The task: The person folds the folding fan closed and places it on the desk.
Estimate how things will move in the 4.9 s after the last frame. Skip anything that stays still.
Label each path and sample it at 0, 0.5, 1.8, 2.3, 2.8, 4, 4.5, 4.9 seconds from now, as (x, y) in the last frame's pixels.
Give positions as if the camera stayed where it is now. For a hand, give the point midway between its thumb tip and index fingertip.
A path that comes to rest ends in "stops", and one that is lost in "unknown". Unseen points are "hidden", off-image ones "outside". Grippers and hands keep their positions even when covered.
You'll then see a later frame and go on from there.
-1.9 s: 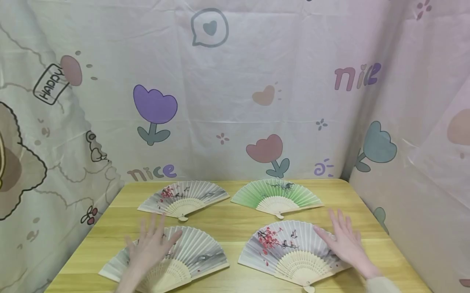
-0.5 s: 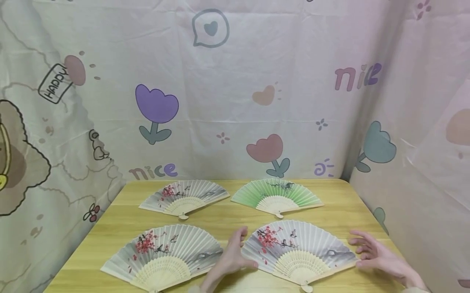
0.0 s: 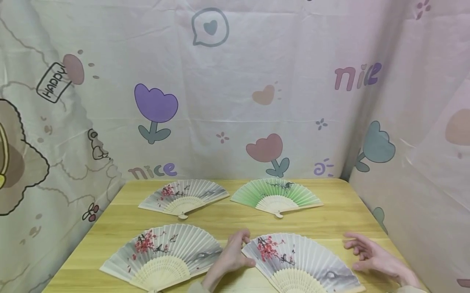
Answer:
lavender folding fan with red blossoms: (299, 265) (298, 265) (299, 246) (290, 232) (281, 229) (262, 240) (256, 245) (254, 246)
left hand: (248, 253) (249, 262) (250, 253) (246, 238) (239, 231) (236, 224) stops
right hand: (347, 253) (344, 256) (339, 248) (326, 237) (299, 232) (261, 260) (253, 267) (249, 269)

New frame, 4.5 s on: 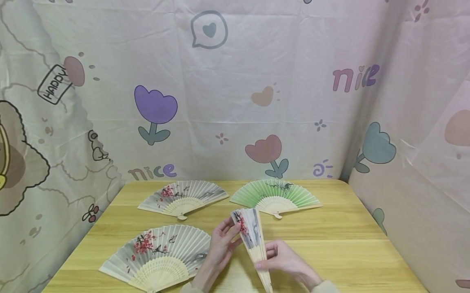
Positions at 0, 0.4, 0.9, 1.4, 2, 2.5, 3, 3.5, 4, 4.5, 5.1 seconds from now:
lavender folding fan with red blossoms: (254, 246) (252, 247) (251, 248) (250, 250) (254, 253) (263, 250) (283, 247) (310, 250) (312, 250) stops
left hand: (235, 224) (236, 226) (237, 226) (238, 228) (241, 229) (249, 225) (272, 217) (293, 224) (297, 229) (293, 230) (265, 216)
right hand: (251, 267) (248, 270) (247, 272) (248, 273) (250, 266) (258, 262) (284, 258) (313, 260) (315, 258) (315, 254) (303, 214)

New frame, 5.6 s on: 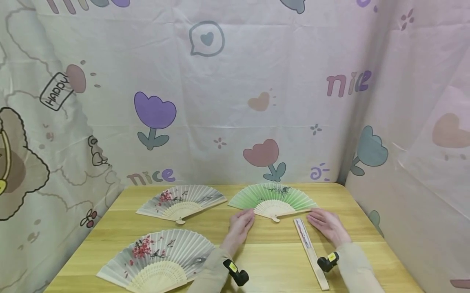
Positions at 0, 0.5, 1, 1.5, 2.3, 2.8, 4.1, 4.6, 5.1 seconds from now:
green folding fan: (273, 199) (273, 199) (273, 199) (273, 199) (274, 198) (268, 197) (256, 199) (253, 207) (251, 211)
left hand: (247, 212) (247, 212) (247, 213) (247, 213) (246, 211) (240, 208) (241, 204) stops
right hand: (309, 212) (305, 210) (302, 209) (297, 208) (294, 203) (291, 202) (260, 218) (254, 228) (250, 233)

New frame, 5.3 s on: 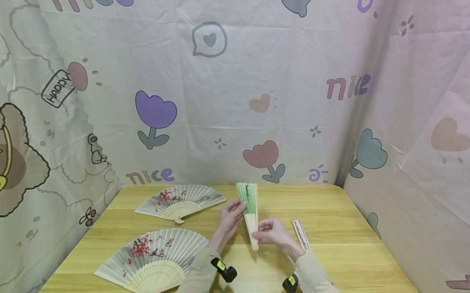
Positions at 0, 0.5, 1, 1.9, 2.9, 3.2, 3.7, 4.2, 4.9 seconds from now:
green folding fan: (250, 214) (250, 219) (249, 222) (256, 231) (273, 244) (277, 246) (280, 250) stops
left hand: (241, 204) (242, 205) (243, 207) (250, 215) (265, 227) (269, 229) (269, 227) (269, 232) (269, 234)
right hand: (249, 236) (248, 242) (248, 245) (256, 250) (274, 263) (278, 264) (280, 265) stops

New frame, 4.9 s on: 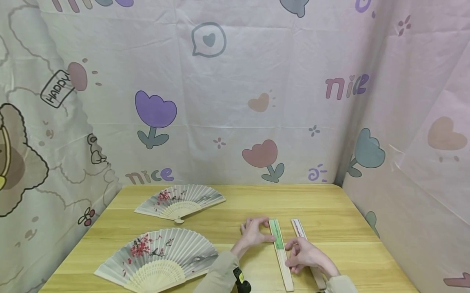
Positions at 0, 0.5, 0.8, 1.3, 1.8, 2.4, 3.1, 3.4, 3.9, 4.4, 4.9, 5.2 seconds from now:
gray folding fan with red blossoms: (157, 259) (157, 259) (157, 259) (157, 259) (157, 259) (157, 259) (157, 259) (159, 259) (159, 260) (159, 261) (162, 256) (165, 252)
left hand: (269, 233) (263, 224) (257, 219) (246, 218) (219, 222) (157, 232) (110, 255) (109, 259) (110, 261) (112, 261) (111, 255) (111, 254)
right hand: (282, 262) (276, 255) (271, 248) (260, 244) (239, 246) (218, 253) (208, 261) (208, 261) (208, 262) (209, 258) (211, 254) (214, 249)

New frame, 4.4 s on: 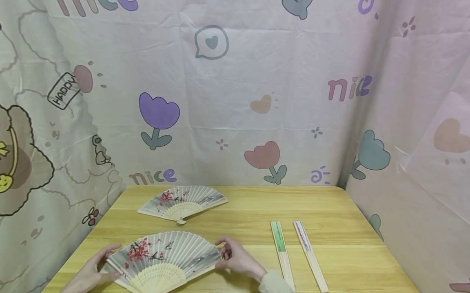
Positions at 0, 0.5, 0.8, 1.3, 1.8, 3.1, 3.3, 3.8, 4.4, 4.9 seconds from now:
gray folding fan with red blossoms: (160, 261) (163, 257) (166, 252) (175, 244) (188, 239) (226, 227) (229, 227) (231, 227) (234, 229) (234, 233)
left hand: (114, 261) (113, 255) (113, 253) (117, 246) (134, 240) (182, 224) (186, 222) (203, 224) (213, 227) (214, 227)
right hand: (210, 259) (212, 255) (216, 251) (221, 246) (226, 244) (234, 245) (236, 245) (237, 244) (236, 246) (234, 249)

